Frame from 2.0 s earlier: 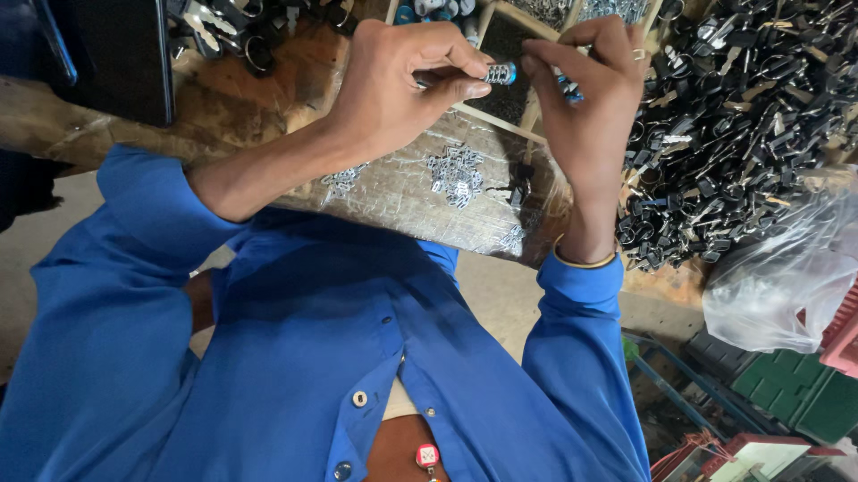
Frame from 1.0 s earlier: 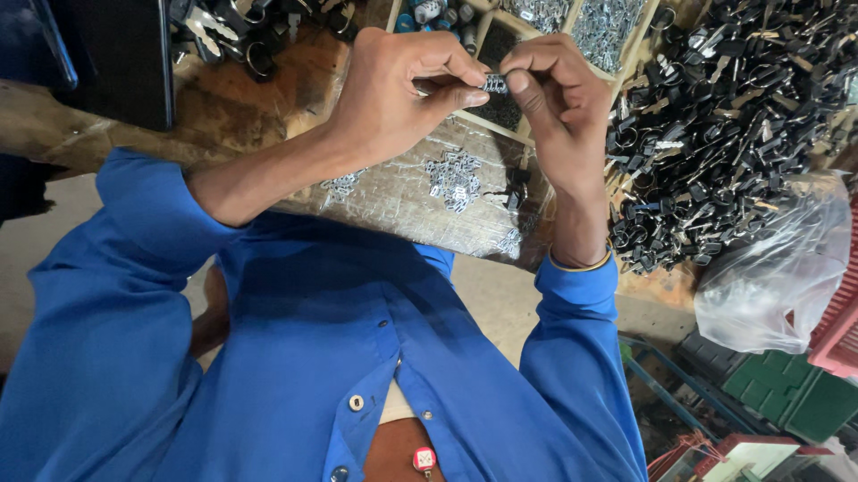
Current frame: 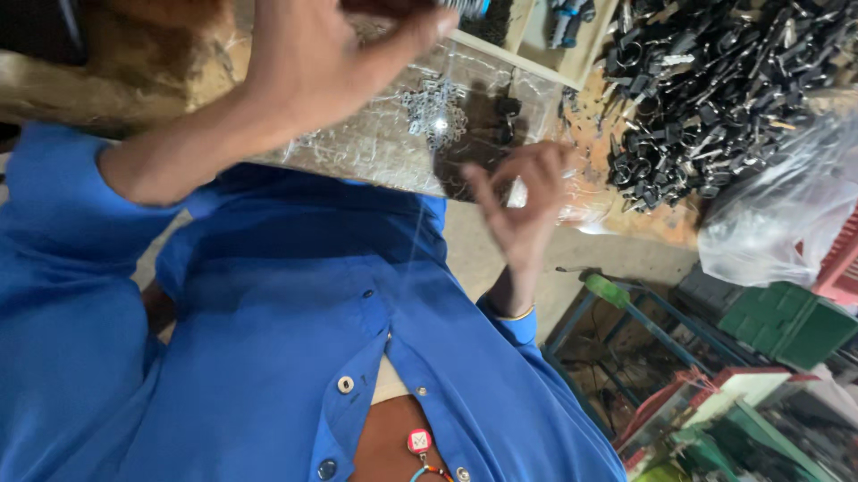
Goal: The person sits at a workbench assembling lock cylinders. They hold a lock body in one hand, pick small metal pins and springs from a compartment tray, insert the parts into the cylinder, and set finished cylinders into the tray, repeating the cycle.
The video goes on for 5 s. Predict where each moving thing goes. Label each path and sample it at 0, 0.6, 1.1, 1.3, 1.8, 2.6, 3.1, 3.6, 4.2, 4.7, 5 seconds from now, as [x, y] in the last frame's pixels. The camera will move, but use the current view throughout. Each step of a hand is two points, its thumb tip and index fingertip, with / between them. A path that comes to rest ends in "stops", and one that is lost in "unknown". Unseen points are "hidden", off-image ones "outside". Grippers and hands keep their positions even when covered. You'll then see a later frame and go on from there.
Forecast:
silver lock cylinder with blue end: [465, 5] [381, 160] [383, 182] [383, 177] [389, 173] [320, 160] [349, 169] [377, 175] [402, 194] [384, 176] [383, 173]
left hand: [421, 29]/[424, 2] [368, 174]/[374, 148] [375, 194]/[375, 172] [373, 191]/[372, 171] [381, 189]/[377, 168] [314, 180]/[307, 163] [342, 187]/[336, 169] [371, 191]/[365, 171] [390, 208]/[390, 189] [375, 193]/[370, 176] [374, 190]/[369, 173]
right hand: [464, 167]/[492, 174] [408, 202]/[441, 162] [411, 205]/[441, 167] [423, 202]/[427, 187] [417, 186]/[423, 182] [354, 142]/[360, 98] [390, 197]/[386, 187] [395, 183]/[408, 172] [487, 183]/[497, 173] [456, 204]/[480, 180] [429, 210]/[436, 200]

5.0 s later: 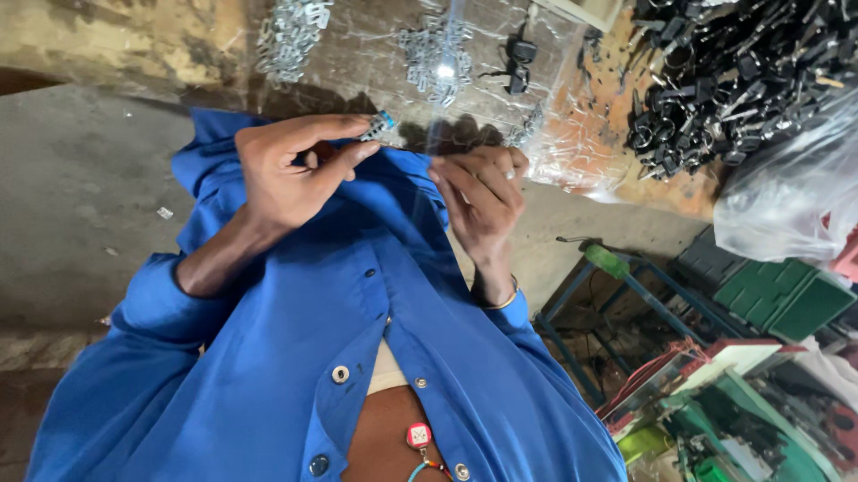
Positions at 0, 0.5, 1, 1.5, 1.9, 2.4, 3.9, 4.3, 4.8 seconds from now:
silver lock cylinder with blue end: [377, 127] [379, 127] [291, 113] [316, 119] [330, 122] [284, 111] [374, 129] stops
left hand: [366, 147]/[360, 126] [365, 147]/[363, 123] [287, 136]/[274, 116] [311, 141]/[297, 120] [326, 144]/[312, 120] [284, 135]/[266, 115] [367, 150]/[358, 128] stops
right hand: [429, 172]/[436, 160] [392, 141]/[406, 113] [320, 112]/[322, 61] [359, 151]/[358, 143] [342, 138]/[357, 128] [320, 141]/[323, 97] [405, 157]/[427, 121] [410, 171]/[412, 162] [388, 146]/[396, 134]

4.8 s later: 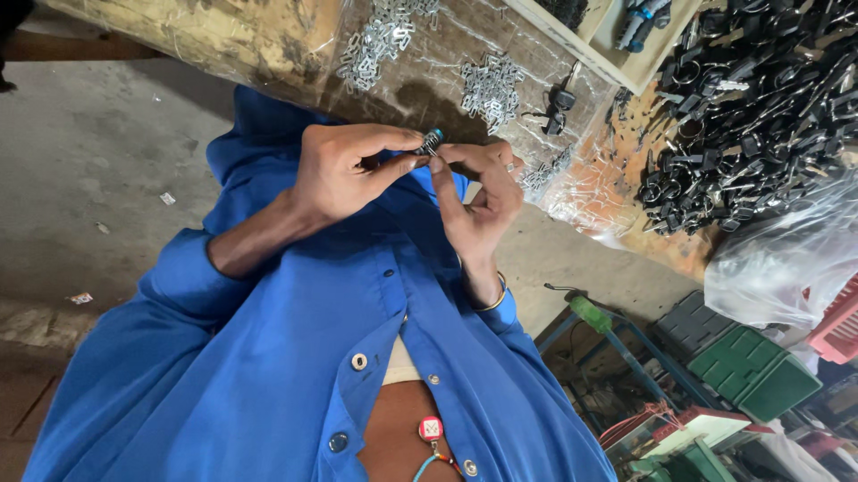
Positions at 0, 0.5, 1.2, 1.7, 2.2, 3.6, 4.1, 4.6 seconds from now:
silver lock cylinder with blue end: [429, 142] [448, 173] [448, 149] [449, 149] [490, 306] hidden hidden hidden
pair of black-headed keys: [559, 108] [559, 108] [591, 156] [491, 159] hidden hidden hidden hidden
pair of black-headed keys: hidden hidden hidden hidden hidden [691, 127] [642, 142] [602, 125]
left hand: [416, 161]/[415, 139] [422, 180]/[433, 168] [443, 155]/[454, 133] [445, 154]/[453, 130] [448, 197]/[446, 172] outside unknown
right hand: [435, 161]/[446, 151] [429, 185]/[455, 157] [583, 164]/[605, 162] [488, 167]/[505, 148] [575, 144]/[587, 126] [689, 144]/[701, 135] [639, 139]/[639, 149] [596, 116]/[607, 137]

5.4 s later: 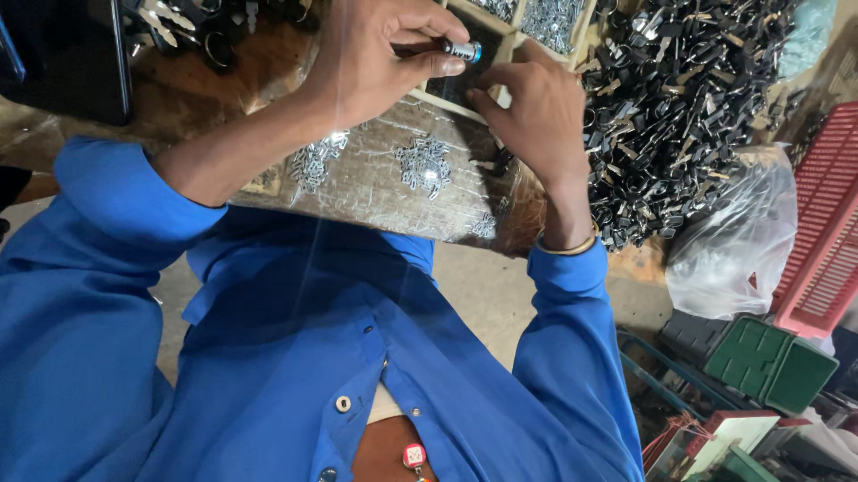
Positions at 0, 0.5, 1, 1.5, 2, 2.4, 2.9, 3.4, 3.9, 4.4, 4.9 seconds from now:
left hand: [460, 65]/[463, 33] [457, 54]/[462, 27] [455, 61]/[456, 34] [457, 67]/[451, 46] [451, 71]/[451, 47] [452, 68]/[446, 47] [450, 63]/[450, 41] [455, 71]/[450, 49] [446, 68]/[447, 46] [446, 69]/[443, 53] [446, 69]/[445, 53]
right hand: [475, 94]/[486, 82] [481, 57]/[491, 43] [486, 49]/[484, 40] [473, 54]/[477, 41] [466, 56]/[469, 46] [485, 64]/[493, 40] [490, 53]/[500, 54] [467, 50]/[474, 44] [481, 46]/[485, 40] [464, 60]/[469, 47] [466, 53]/[467, 46]

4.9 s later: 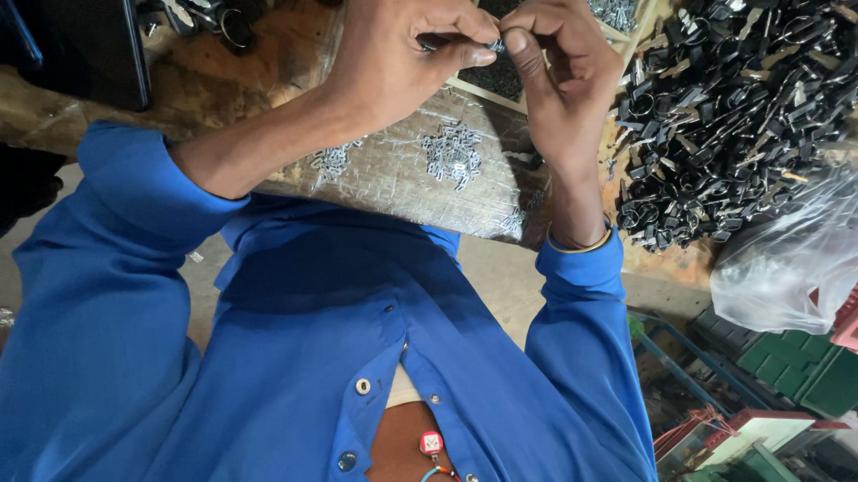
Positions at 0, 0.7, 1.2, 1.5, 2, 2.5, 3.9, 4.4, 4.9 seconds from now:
silver lock cylinder with blue end: [492, 44] [507, 39] [501, 41] [497, 40] [497, 41] [504, 38] [504, 36] [483, 74] [461, 114]
right hand: [510, 35]/[511, 27] [534, 42]/[536, 35] [520, 36]/[519, 26] [515, 38]/[513, 25] [519, 44]/[524, 25] [523, 27]/[540, 27] [543, 54]/[540, 42] [529, 178]/[542, 159] [509, 217]/[532, 220]

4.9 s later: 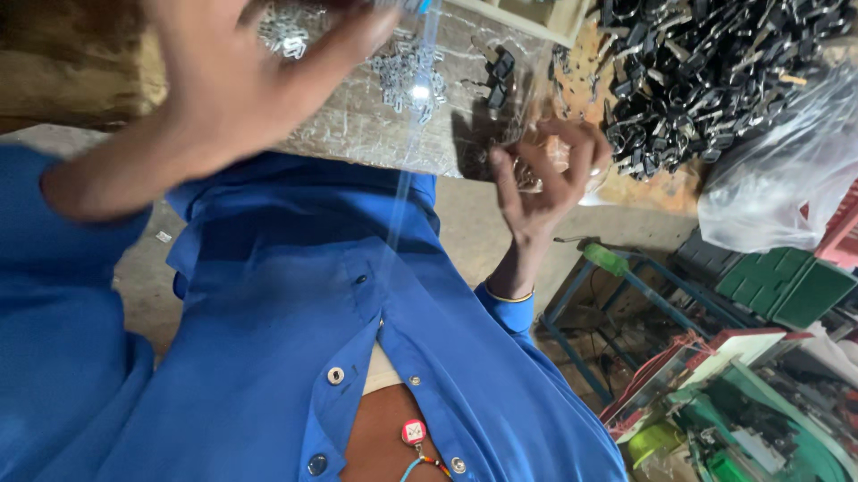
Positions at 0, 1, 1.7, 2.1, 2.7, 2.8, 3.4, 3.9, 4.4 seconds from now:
silver lock cylinder with blue end: [406, 4] [373, 161] [375, 157] [348, 150] [310, 140] [331, 145] [368, 151] [361, 148] [372, 152]
left hand: [353, 36]/[349, 36] [364, 174]/[359, 156] [365, 172]/[359, 153] [335, 165]/[329, 148] [305, 158]/[293, 142] [324, 164]/[314, 147] [359, 168]/[352, 147] [354, 165]/[347, 146] [365, 168]/[360, 148]
right hand: [484, 151]/[509, 151] [436, 181]/[445, 174] [395, 166]/[414, 151] [376, 156]/[371, 132] [344, 170]/[349, 157] [367, 176]/[371, 168] [398, 153]/[402, 152] [393, 176]/[412, 149] [392, 167]/[399, 162]

